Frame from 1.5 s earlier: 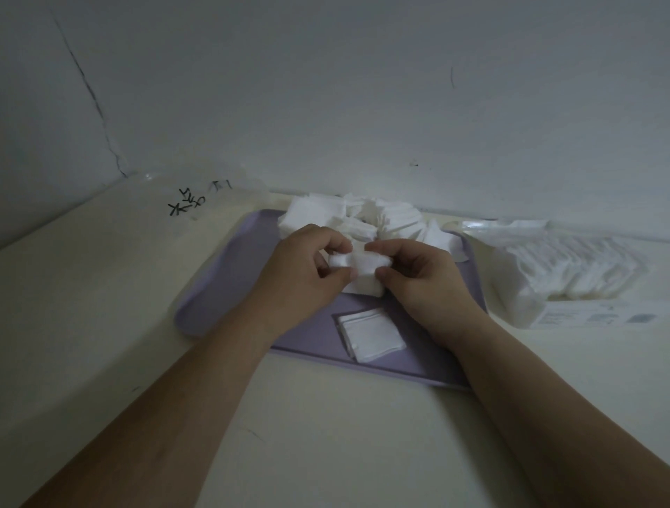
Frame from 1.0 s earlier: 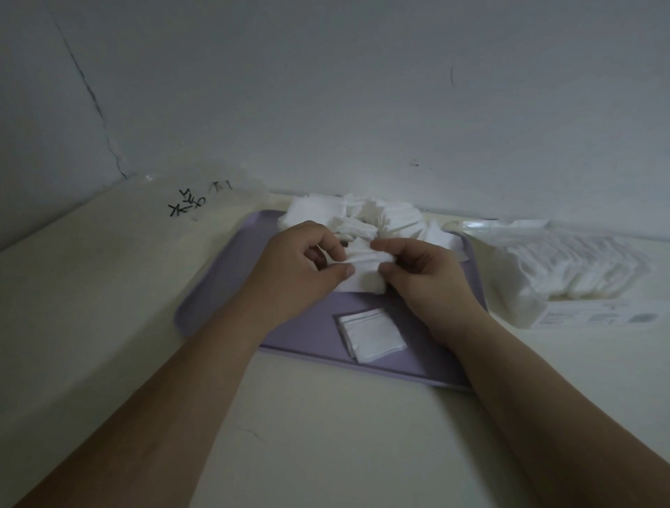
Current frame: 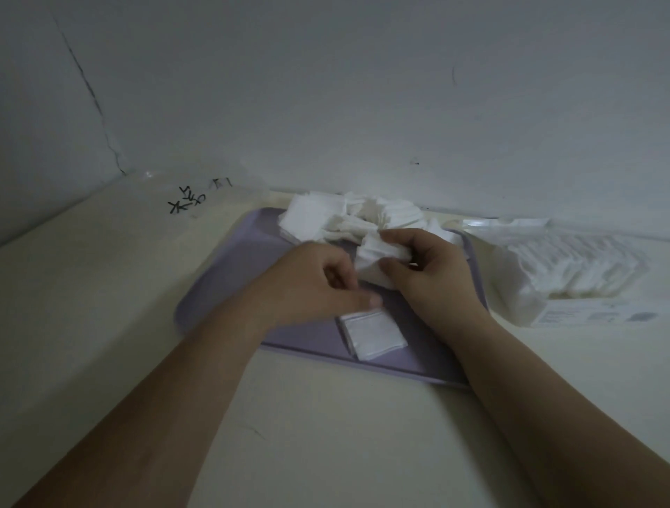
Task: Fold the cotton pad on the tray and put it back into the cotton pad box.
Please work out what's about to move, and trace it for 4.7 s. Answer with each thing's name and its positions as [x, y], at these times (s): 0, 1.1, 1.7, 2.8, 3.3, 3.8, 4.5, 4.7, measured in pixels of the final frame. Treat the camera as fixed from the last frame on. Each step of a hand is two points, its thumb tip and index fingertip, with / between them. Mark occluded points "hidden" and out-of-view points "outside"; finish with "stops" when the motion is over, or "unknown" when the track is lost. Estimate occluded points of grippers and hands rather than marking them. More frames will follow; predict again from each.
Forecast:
stack of white cotton pads: [377, 260] [376, 261] [382, 251] [378, 274] [370, 272] [379, 257] [385, 256] [385, 257]
thin stack of square cotton pads: [373, 334] [357, 312] [359, 276] [352, 270] [339, 253] [351, 297] [364, 286] [356, 281]
left hand: [378, 299]/[353, 287] [361, 306]/[344, 295] [360, 279]/[353, 264] [368, 275]/[371, 267] [338, 248]/[343, 232] [354, 294]/[346, 285] [373, 286]/[365, 276] [367, 275]/[359, 267]
right hand: [386, 262]/[382, 236] [385, 265]/[385, 233] [383, 266]/[388, 234] [381, 259]/[373, 250] [380, 263]/[380, 244] [386, 274]/[378, 234] [378, 282]/[374, 237] [385, 276]/[378, 234]

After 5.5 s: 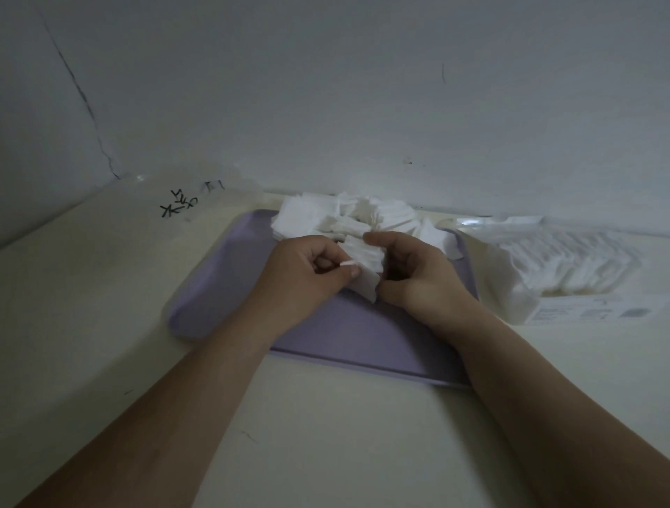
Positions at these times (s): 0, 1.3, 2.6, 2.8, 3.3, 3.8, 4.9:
stack of white cotton pads: [366, 257] [373, 263] [377, 248] [372, 253] [366, 271] [361, 270] [370, 261]
left hand: [354, 269]/[348, 267] [352, 259]/[361, 250] [347, 280]/[344, 262] [359, 281]/[359, 265] [357, 296]/[350, 263] [365, 300]/[365, 260] [360, 265]/[360, 248]
right hand: [377, 292]/[371, 246] [363, 285]/[364, 228] [377, 270]/[387, 231] [374, 280]/[375, 238] [375, 296]/[365, 234] [355, 264]/[362, 228] [365, 256]/[352, 251]

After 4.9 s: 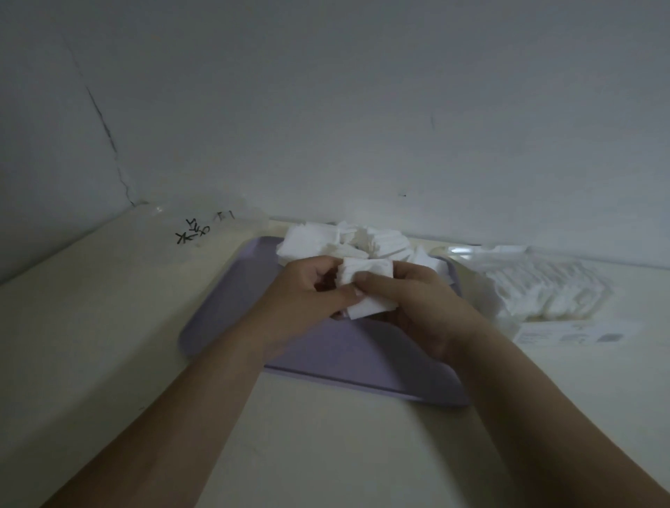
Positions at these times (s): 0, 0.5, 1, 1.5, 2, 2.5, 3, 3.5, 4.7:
stack of white cotton pads: [367, 287] [419, 293] [563, 260] [545, 285] [548, 293] hidden hidden hidden hidden
bunch of white cotton pads: [387, 244] [387, 244] [387, 244] [387, 244] [387, 244] [387, 244] [387, 244] [387, 244] [396, 268]
left hand: [358, 290]/[359, 275] [420, 312]/[410, 295] [522, 306]/[515, 272] [536, 310]/[514, 292] [543, 311]/[514, 293] [505, 310]/[514, 295] [513, 312]/[491, 291] [476, 293]/[473, 284] [354, 266]/[361, 263]
right hand: [362, 282]/[351, 277] [404, 298]/[402, 293] [548, 268]/[560, 275] [576, 307]/[585, 303] [549, 305]/[576, 315] [516, 316]/[533, 307] [521, 309]/[545, 321] [532, 263]/[550, 277] [415, 271]/[408, 250]

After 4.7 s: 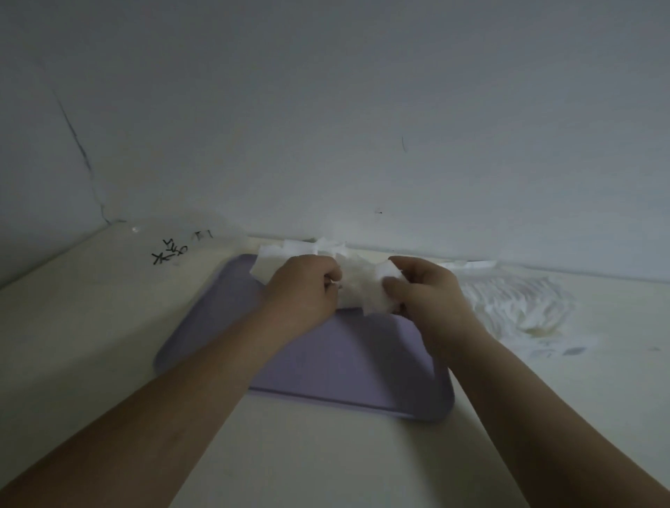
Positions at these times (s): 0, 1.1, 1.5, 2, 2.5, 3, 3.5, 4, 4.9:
bunch of white cotton pads: [372, 285] [370, 290] [366, 296] [366, 304] [361, 322] [401, 305] [397, 303] [372, 309] [353, 309]
loose white cotton pads: hidden hidden hidden hidden [362, 291] [362, 291] [366, 290] [338, 312] [342, 313]
left hand: [331, 284]/[338, 280] [349, 287]/[356, 280] [355, 297]/[359, 298] [358, 309]/[348, 287] [352, 326]/[351, 317] [331, 309]/[335, 292] [345, 302]/[328, 309] [324, 295]/[331, 286] [333, 299]/[337, 290]
right hand: [389, 287]/[382, 268] [380, 300]/[388, 302] [364, 316]/[351, 301] [367, 312]/[359, 301] [373, 321]/[358, 302] [403, 309]/[407, 282] [403, 305]/[407, 277] [375, 312]/[386, 288] [359, 309]/[361, 293]

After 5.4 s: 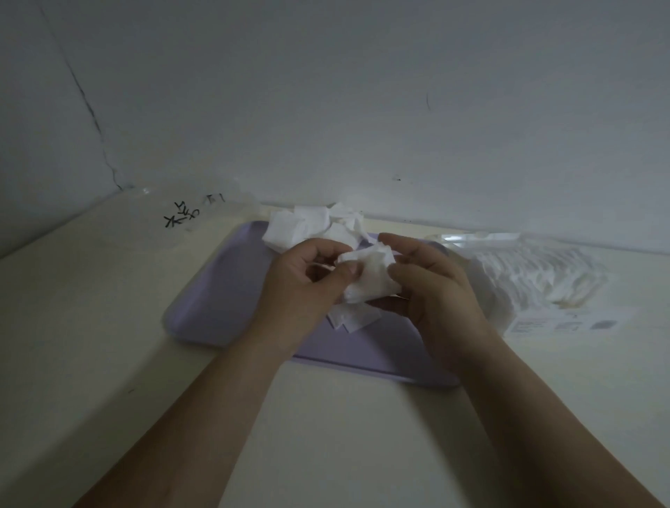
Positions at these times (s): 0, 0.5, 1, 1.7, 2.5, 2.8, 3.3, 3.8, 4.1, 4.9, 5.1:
bunch of white cotton pads: [373, 273] [371, 271] [374, 278] [373, 278] [390, 288] [387, 296] [383, 287] [380, 289] [384, 286] [379, 279] [379, 279]
white cotton pad: hidden hidden hidden hidden hidden hidden hidden [337, 283] [331, 287] [366, 281] [365, 283]
left hand: [357, 265]/[349, 255] [361, 273]/[344, 247] [349, 266]/[350, 263] [347, 270]/[350, 268] [363, 308]/[358, 278] [378, 321]/[372, 301] [382, 298]/[377, 291] [315, 275]/[315, 260] [328, 295]/[325, 267] [358, 277]/[353, 282] [359, 279]/[344, 289]
right hand: [389, 274]/[379, 245] [376, 285]/[375, 251] [382, 281]/[372, 258] [391, 277]/[375, 255] [408, 301]/[392, 251] [395, 305]/[387, 252] [404, 305]/[389, 248] [395, 298]/[383, 259] [382, 289]/[381, 263] [381, 285]/[383, 259] [379, 277]/[380, 258]

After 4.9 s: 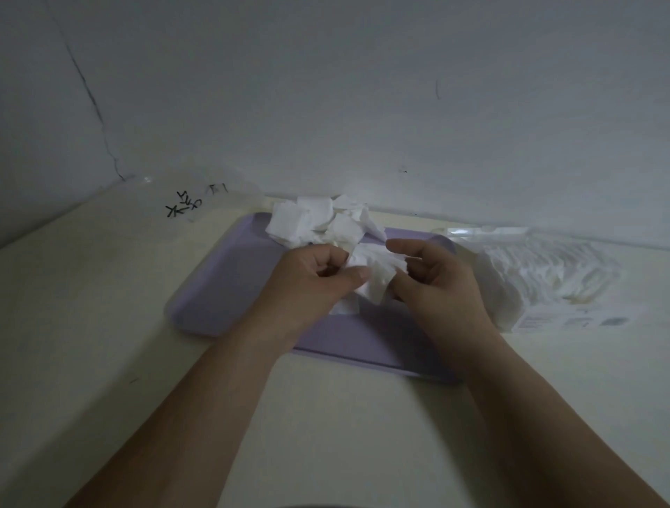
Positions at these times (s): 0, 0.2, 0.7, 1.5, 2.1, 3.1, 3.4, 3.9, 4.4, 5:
bunch of white cotton pads: [385, 271] [385, 272] [383, 274] [381, 276] [371, 281] [395, 271] [398, 270] [399, 264] [395, 261] [389, 252]
white cotton pad: [347, 305] [347, 305] [347, 305] [375, 276] [371, 276] hidden hidden hidden hidden hidden
white cotton pad: hidden hidden hidden hidden hidden [352, 271] [346, 263] [384, 262] [383, 266] [384, 252]
left hand: [363, 270]/[358, 274] [364, 271]/[349, 281] [341, 282]/[342, 273] [367, 283]/[365, 279] [366, 289]/[349, 285] [338, 263]/[338, 262] [328, 247]/[329, 244] [370, 269]/[378, 263] [376, 265]/[373, 271] [376, 260]/[381, 264]
right hand: [387, 278]/[389, 251] [385, 269]/[386, 250] [387, 271]/[393, 254] [391, 283]/[386, 258] [365, 280]/[374, 253] [402, 268]/[406, 245] [405, 266]/[410, 244] [401, 276]/[405, 244] [398, 259]/[402, 243] [395, 261]/[400, 235]

